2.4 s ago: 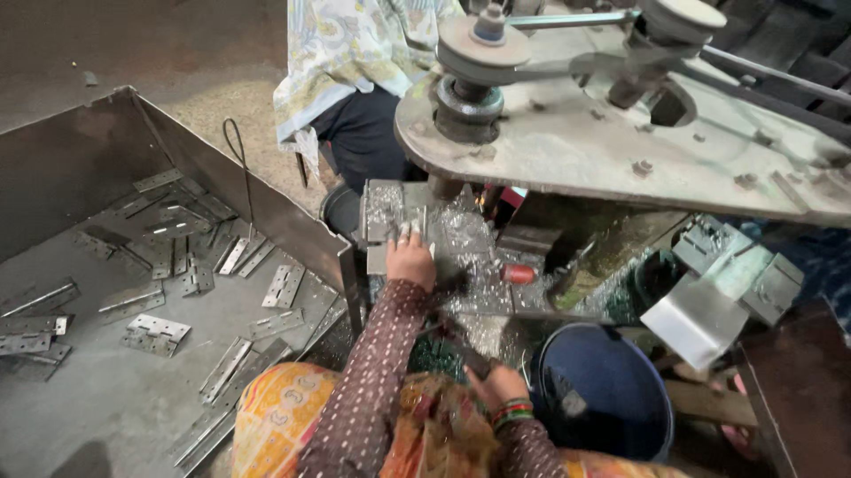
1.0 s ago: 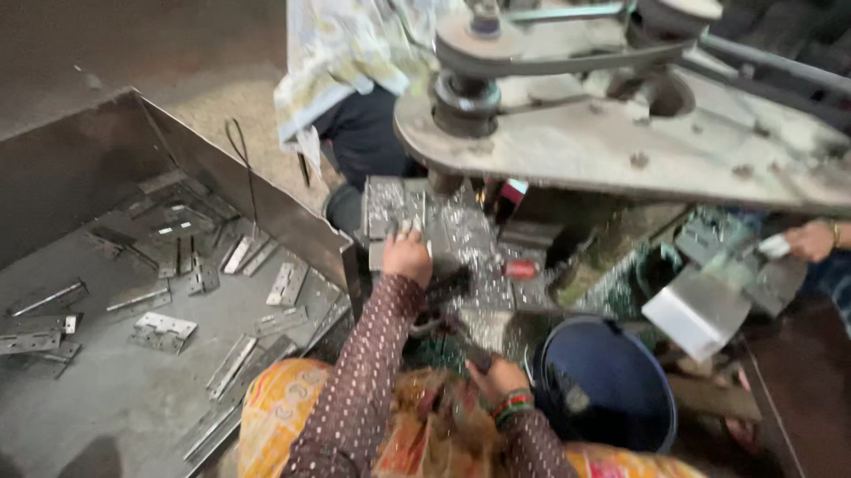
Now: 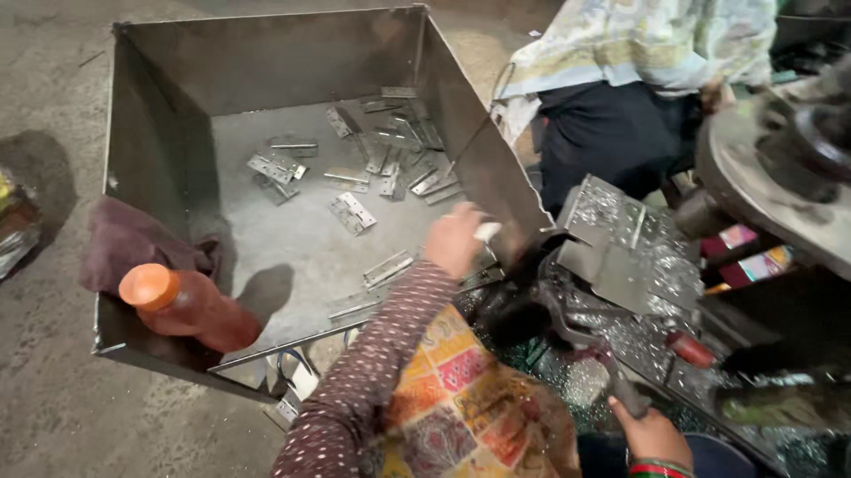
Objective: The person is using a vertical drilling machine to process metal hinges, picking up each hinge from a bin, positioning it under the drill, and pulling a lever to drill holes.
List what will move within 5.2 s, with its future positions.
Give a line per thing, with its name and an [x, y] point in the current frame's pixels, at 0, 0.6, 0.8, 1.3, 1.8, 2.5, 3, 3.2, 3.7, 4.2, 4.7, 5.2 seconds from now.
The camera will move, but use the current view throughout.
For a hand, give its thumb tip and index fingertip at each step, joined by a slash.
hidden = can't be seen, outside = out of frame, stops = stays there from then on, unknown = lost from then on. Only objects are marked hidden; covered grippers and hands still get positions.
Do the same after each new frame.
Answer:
drill press lever handle: [628, 394] [641, 416] [636, 412] [635, 402] [621, 385] [620, 382] [616, 382] [606, 396] [609, 395] [633, 371] [625, 389] [614, 394]
steel hinge: [352, 212] [343, 199] [352, 217] [345, 209] [375, 237] [624, 258] [626, 249] [636, 247] [631, 242] [632, 231] [643, 225] [647, 210]
left hand: [479, 237]/[480, 225] [366, 223]/[351, 190] [368, 227]/[363, 205] [372, 240]/[357, 202] [374, 248]/[385, 239] [629, 297]/[617, 274] [614, 281]/[609, 270] [620, 278]/[619, 265] [619, 268]/[617, 262] [620, 261]/[617, 259] [622, 266]/[621, 260] [625, 250]/[622, 249]
right hand: [614, 401]/[636, 417] [628, 447]/[613, 420] [631, 444]/[607, 412] [619, 413]/[633, 406] [609, 389]/[631, 408] [608, 387]/[622, 400] [603, 390]/[621, 405] [597, 397]/[613, 402] [597, 398]/[601, 409] [623, 385]/[638, 400] [615, 390]/[632, 405] [601, 395]/[619, 415]

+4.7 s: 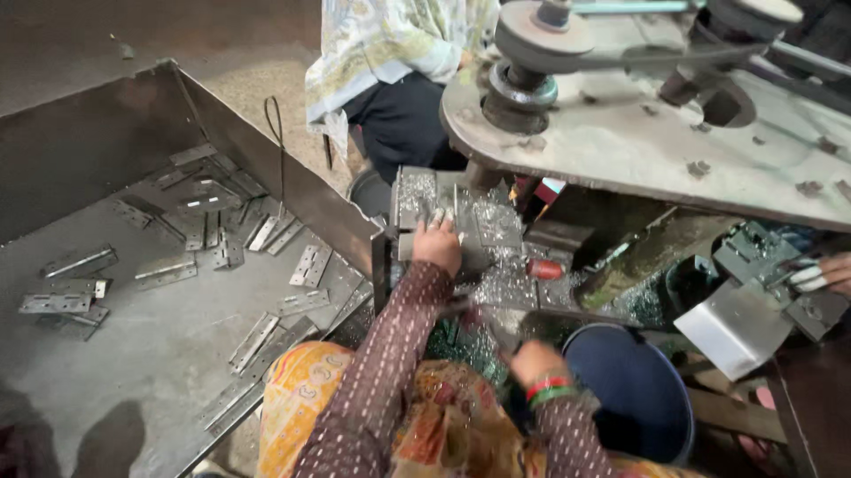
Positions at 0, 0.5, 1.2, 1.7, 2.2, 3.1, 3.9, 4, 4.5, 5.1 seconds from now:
steel hinge: [451, 203] [449, 189] [473, 244] [440, 241] [442, 228] [446, 213] [445, 211] [448, 201] stops
steel hinge: [304, 301] [304, 301] [304, 301] [304, 301] [304, 301] [304, 301] [304, 301] [304, 301] [304, 301] [290, 316]
left hand: [453, 244]/[453, 238] [451, 229]/[450, 228] [464, 249]/[462, 242] [457, 270]/[434, 247] [454, 261]/[448, 244] [453, 249]/[451, 244] [449, 244]/[450, 243] [454, 244]/[453, 244] [436, 256]/[434, 252] [294, 311]/[299, 302]
right hand: [499, 349]/[518, 353] [492, 359]/[515, 366] [491, 353]/[515, 355] [493, 353]/[517, 356] [488, 362]/[505, 366] [490, 359]/[510, 365] [496, 353]/[517, 366] [500, 350]/[522, 355] [499, 364]/[522, 363] [505, 365]/[532, 366]

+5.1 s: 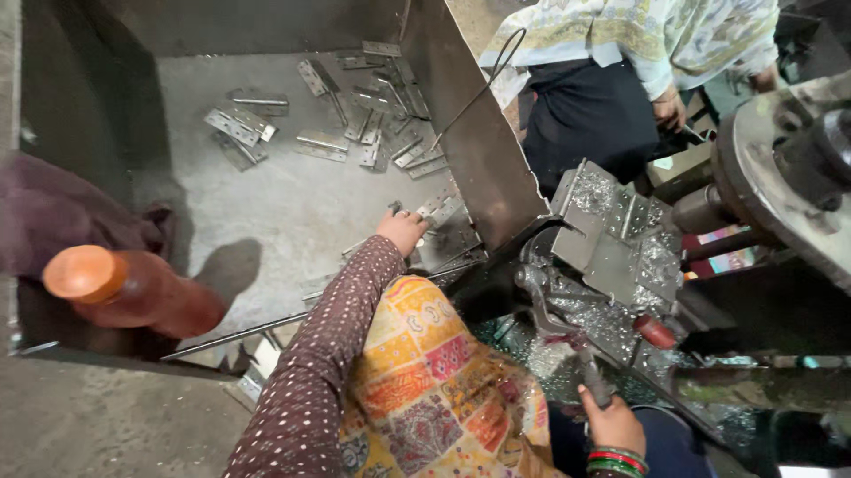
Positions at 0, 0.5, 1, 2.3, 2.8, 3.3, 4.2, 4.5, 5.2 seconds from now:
drill press lever handle: [596, 382] [593, 386] [588, 383] [724, 442] [724, 442] [724, 442] [724, 442] [724, 442] [599, 352]
steel hinge: [415, 235] [426, 229] [601, 210] [694, 300] [694, 300] [694, 300] [694, 300] [694, 300] [656, 260]
left hand: [415, 232]/[421, 226] [417, 223]/[421, 216] [563, 217]/[582, 195] [533, 310]/[539, 279] [490, 319]/[497, 293] [493, 319]/[497, 293] [497, 319]/[497, 295] [495, 315]/[495, 290] [591, 280]/[585, 266]
right hand: [581, 388]/[601, 404] [579, 390]/[604, 406] [574, 385]/[593, 399] outside outside outside outside outside [595, 358]/[618, 367]

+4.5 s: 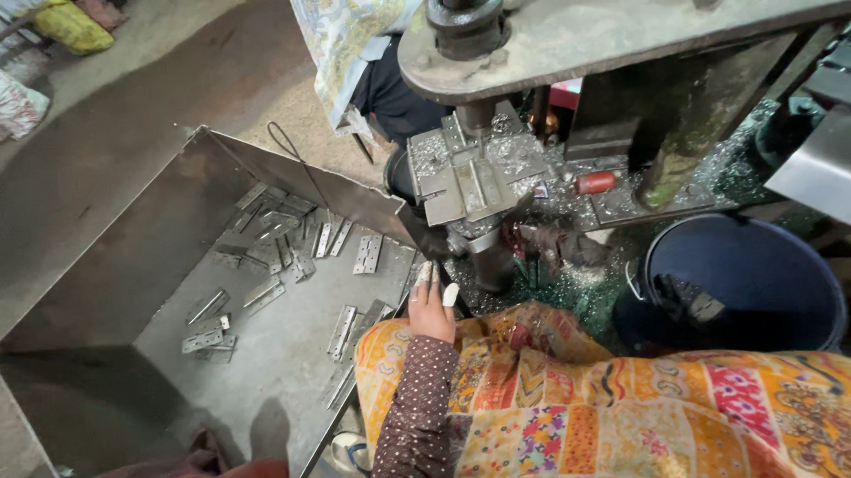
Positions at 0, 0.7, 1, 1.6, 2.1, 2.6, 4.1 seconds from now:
drill press lever handle: [582, 250] [540, 247] [544, 252] [551, 257] [556, 262] [562, 281] [557, 262]
steel hinge: [476, 182] [470, 169] [470, 161] [470, 160] [466, 151] [462, 139] [478, 150]
left hand: [449, 293]/[434, 277] [488, 207]/[479, 200] [485, 205]/[479, 200] [483, 190]/[477, 186] [480, 195]/[476, 189] [475, 190]/[477, 182] [471, 187]/[465, 172]
right hand: [643, 471]/[604, 432] [534, 257]/[559, 245] [542, 264]/[566, 261] [550, 267]/[573, 267] [550, 275]/[568, 278] [554, 279]/[579, 279] [555, 271]/[570, 253]

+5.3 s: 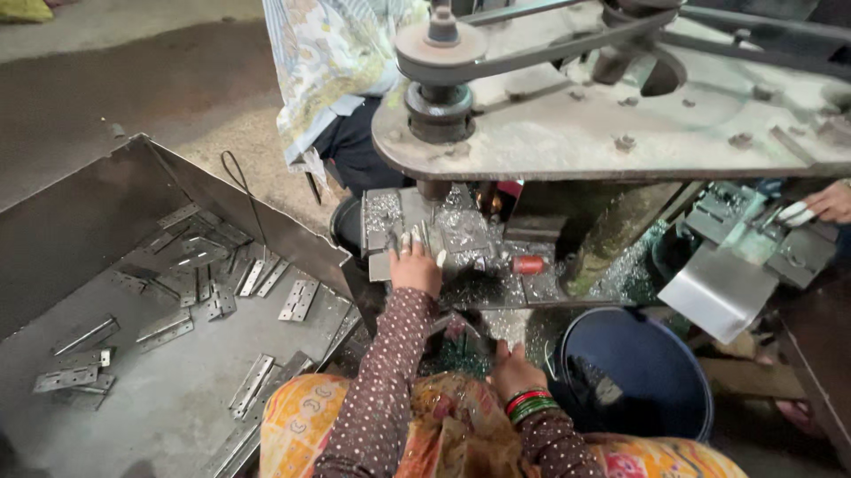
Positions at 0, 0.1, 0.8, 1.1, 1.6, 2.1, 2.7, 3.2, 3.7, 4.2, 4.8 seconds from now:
drill press lever handle: [489, 353] [486, 340] [486, 334] [489, 363] [491, 356] [490, 344] [485, 326] [489, 333] [506, 357] [500, 347] [490, 349]
steel hinge: [419, 235] [418, 238] [416, 231] [416, 221] stops
left hand: [435, 259]/[424, 253] [428, 262]/[422, 247] [425, 263]/[423, 254] [430, 265]/[422, 254] [423, 249]/[420, 243] [425, 252]/[425, 250] [429, 255]/[428, 253] [435, 251]/[429, 244] [426, 253]/[426, 247] [313, 310]/[301, 299] [304, 305]/[303, 306]
right hand: [492, 375]/[505, 343] [487, 368]/[502, 335] [499, 363]/[506, 338] [489, 398]/[508, 356] [488, 393]/[505, 346] [499, 379]/[514, 335] [490, 361]/[507, 318] [490, 376]/[509, 326] [499, 385]/[516, 339] [502, 363]/[515, 338] [493, 369]/[505, 343]

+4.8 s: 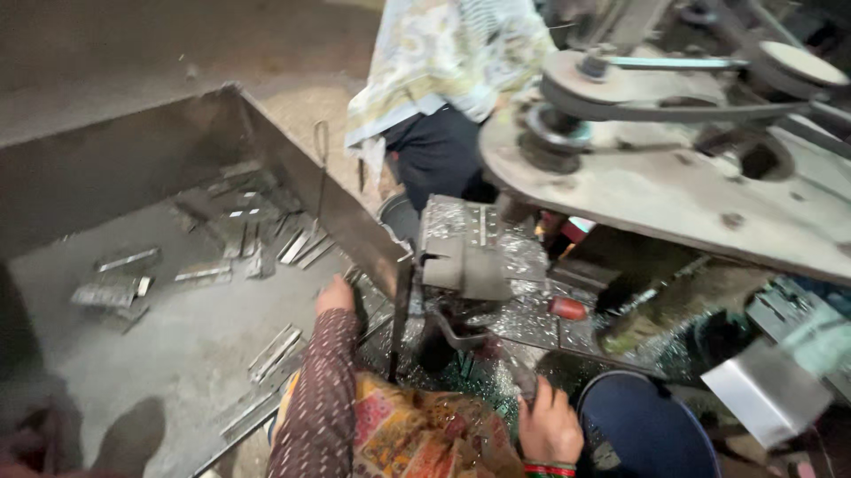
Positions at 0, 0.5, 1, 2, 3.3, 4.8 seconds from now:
steel hinge: [348, 281] [376, 230] [398, 248] [477, 266] [480, 237] [477, 224]
left hand: [343, 283]/[341, 283] [360, 242]/[338, 212] [386, 258]/[371, 242] [488, 293]/[477, 268] [495, 258]/[479, 243] [481, 258]/[479, 252]
right hand: [522, 399]/[542, 377] [518, 396]/[542, 375] [519, 395]/[542, 373] [517, 394]/[542, 374] [518, 376]/[540, 383] [504, 395]/[528, 405]

